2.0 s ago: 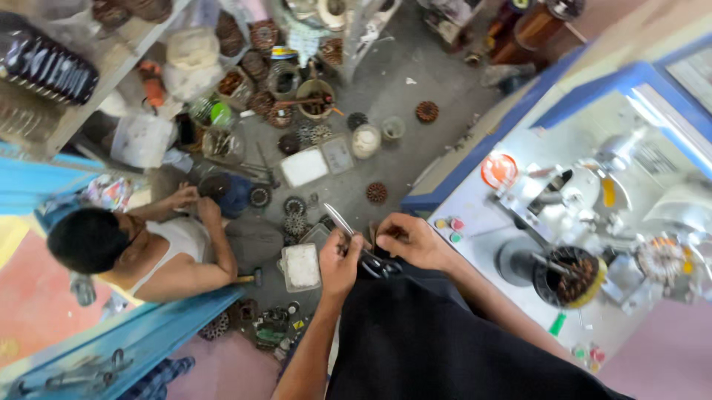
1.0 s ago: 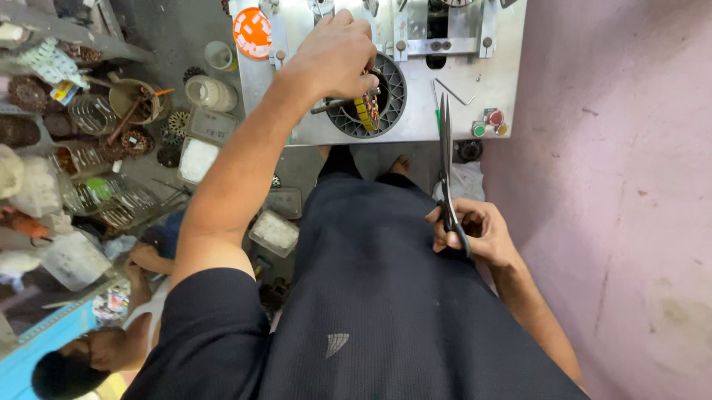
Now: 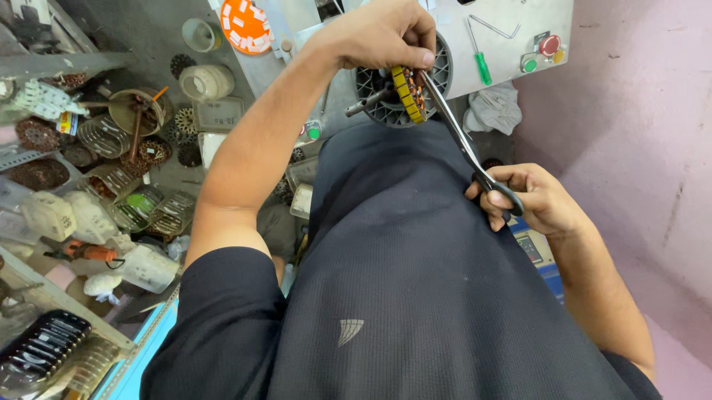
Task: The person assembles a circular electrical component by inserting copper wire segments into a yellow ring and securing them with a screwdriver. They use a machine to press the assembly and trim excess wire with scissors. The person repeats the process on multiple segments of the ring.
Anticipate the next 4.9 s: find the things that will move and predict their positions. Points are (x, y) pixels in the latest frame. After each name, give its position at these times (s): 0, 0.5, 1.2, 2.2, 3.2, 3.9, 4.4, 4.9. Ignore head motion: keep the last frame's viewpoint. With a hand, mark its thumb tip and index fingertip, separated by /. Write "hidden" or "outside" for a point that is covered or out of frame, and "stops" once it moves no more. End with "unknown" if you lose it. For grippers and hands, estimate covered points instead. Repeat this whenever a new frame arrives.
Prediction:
black-handled scissors: (469, 153) (468, 151) (468, 145) (582, 58) outside outside outside outside
yellow-rimmed copper-wound stator on a shaft: (408, 93) (406, 92) (409, 89) (409, 69) (381, 95) stops
left hand: (427, 64)/(423, 61) (428, 58)/(425, 60) (432, 48)/(427, 55) outside unknown
right hand: (489, 197)/(472, 193) (485, 195)/(471, 191) (489, 189)/(472, 187) (556, 95)/(566, 92) outside outside outside (549, 57)/(559, 50)

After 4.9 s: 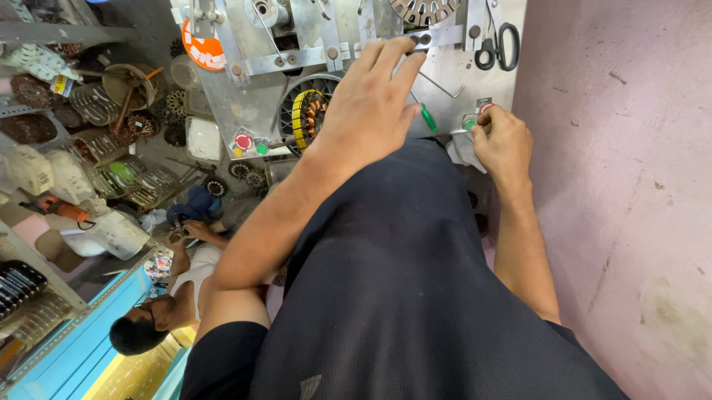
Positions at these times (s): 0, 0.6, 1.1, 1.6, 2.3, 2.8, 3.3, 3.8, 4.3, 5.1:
L-shaped metal hex key: (442, 87) (442, 87) (442, 87) (442, 87) (425, 88) (430, 91) (520, 25) outside outside outside
left hand: (416, 107)/(418, 54) (442, 23)/(421, 5) (440, 20)/outside (432, 28)/outside (404, 43)/(387, 27) (402, 10)/(387, 1) (405, 1)/outside outside outside (405, 4)/outside
right hand: (473, 126)/(482, 122) (475, 113)/(484, 107) (472, 112)/(488, 99) (473, 113)/(486, 102) (438, 106)/(445, 101) (438, 111)/(433, 104) (538, 13)/(528, 17) outside outside outside

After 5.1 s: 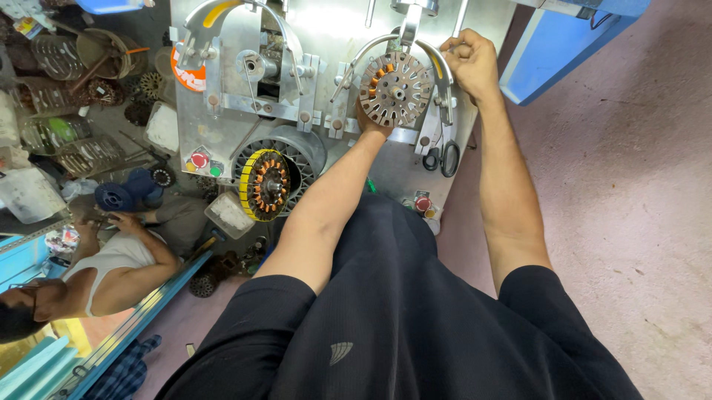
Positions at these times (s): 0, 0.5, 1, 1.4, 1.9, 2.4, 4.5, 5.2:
L-shaped metal hex key: (443, 49) (437, 45) (434, 44) (435, 48) (426, 120) (418, 180) (397, 201) (397, 201)
left hand: (399, 96)/(382, 80) (389, 75)/(387, 67) (396, 80)/(390, 69) (398, 96)/(385, 83) (396, 103)/(378, 81) (419, 133)/(395, 86) (433, 132)/(407, 63) (432, 134)/(405, 66)
right hand: (443, 53)/(443, 44) (436, 51)/(433, 50) (436, 54)/(432, 50) (432, 53)/(426, 44) (452, 74)/(451, 67) (432, 195)/(432, 192) unknown

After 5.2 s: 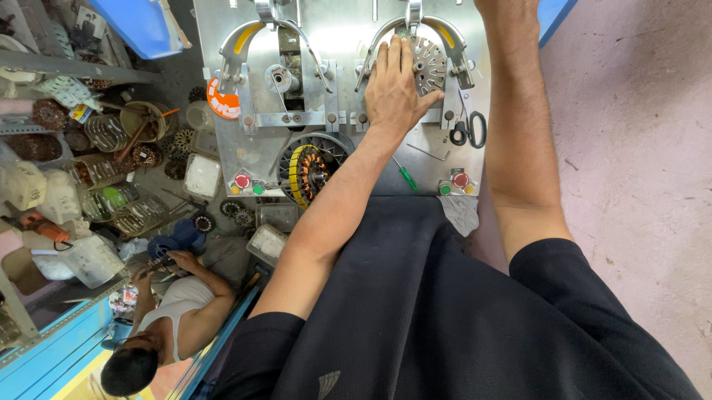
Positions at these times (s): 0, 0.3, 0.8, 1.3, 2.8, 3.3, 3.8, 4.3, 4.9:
left hand: (442, 98)/(402, 40) (442, 96)/(402, 40) (443, 94)/(404, 35) (443, 96)/(405, 39) (445, 91)/(405, 32) (448, 90)/(407, 30) (446, 87)/(404, 26) (447, 87)/(404, 26) (435, 87)/(400, 38)

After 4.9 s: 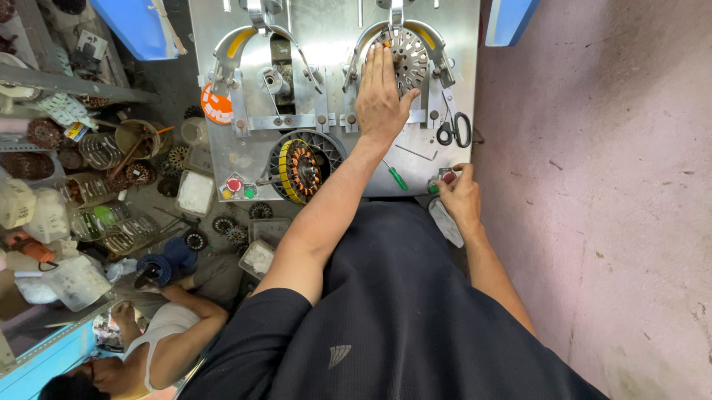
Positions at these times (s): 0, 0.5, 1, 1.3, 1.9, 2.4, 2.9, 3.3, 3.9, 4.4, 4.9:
yellow-rimmed copper-wound stator on a shaft: (299, 170) (299, 170) (299, 170) (299, 170) (299, 170) (281, 204) (284, 201) (288, 208) (269, 202) (241, 203) (265, 202)
gray ribbed plastic spool: (305, 163) (305, 163) (305, 163) (305, 163) (305, 163) (305, 163) (288, 192) (258, 194) (263, 199) (251, 195) (251, 195)
green-handled screwdriver: (395, 174) (395, 174) (395, 174) (395, 174) (395, 174) (395, 174) (395, 174) (395, 174) (399, 182) (402, 189) (383, 217)
left hand: (418, 93)/(384, 48) (419, 93)/(386, 48) (422, 99)/(386, 54) (419, 152)/(407, 114) (325, 211)/(328, 197) (259, 211)/(255, 191) (258, 217)/(260, 211) (250, 210)/(252, 201) (243, 209)/(243, 202) (254, 241)/(240, 172) (278, 229)/(281, 174)
right hand: (438, 182)/(457, 169) (439, 188)/(456, 180) (442, 178)/(456, 166) (537, 331)/(581, 304) (432, 201)/(454, 186) (307, 229)/(312, 215) (270, 235)/(285, 196) (274, 242)/(287, 209) (318, 214)/(331, 197) (373, 197)/(382, 197) (327, 215)/(357, 210)

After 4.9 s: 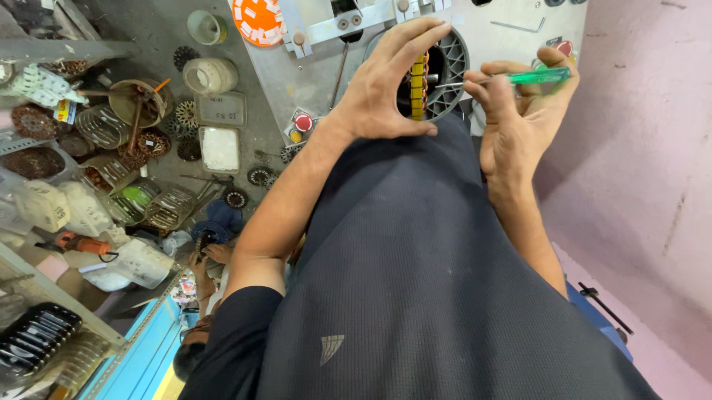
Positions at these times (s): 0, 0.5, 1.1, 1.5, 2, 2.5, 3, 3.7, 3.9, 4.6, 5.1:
yellow-rimmed copper-wound stator on a shaft: (419, 84) (429, 80) (434, 72) (431, 74) (440, 70) (440, 70) (440, 70) (440, 70) (440, 70) (448, 76) (450, 74)
green-handled screwdriver: (520, 79) (498, 108) (522, 109) (496, 78) (605, 89) (542, 91) (556, 95) (503, 106) (489, 118) (482, 109) (474, 118)
small white insulation strip: hidden hidden hidden hidden hidden hidden hidden (451, 105) (450, 116) (461, 75) (454, 78)
left hand: (428, 123)/(437, 31) (417, 92)/(434, 59) (419, 92)/(442, 67) (424, 89)/(439, 70) (314, 38)/(311, 24) (261, 13)/outside unknown
right hand: (512, 75)/(549, 56) (473, 90)/(544, 80) (484, 73)/(548, 60) (466, 69)/(519, 37) (539, 78)/(634, 62) (513, 109)/(578, 73) (529, 98)/(560, 69) (459, 103)/(466, 101) (459, 109)/(464, 108) (466, 81)/(473, 73) (462, 84)/(464, 76)

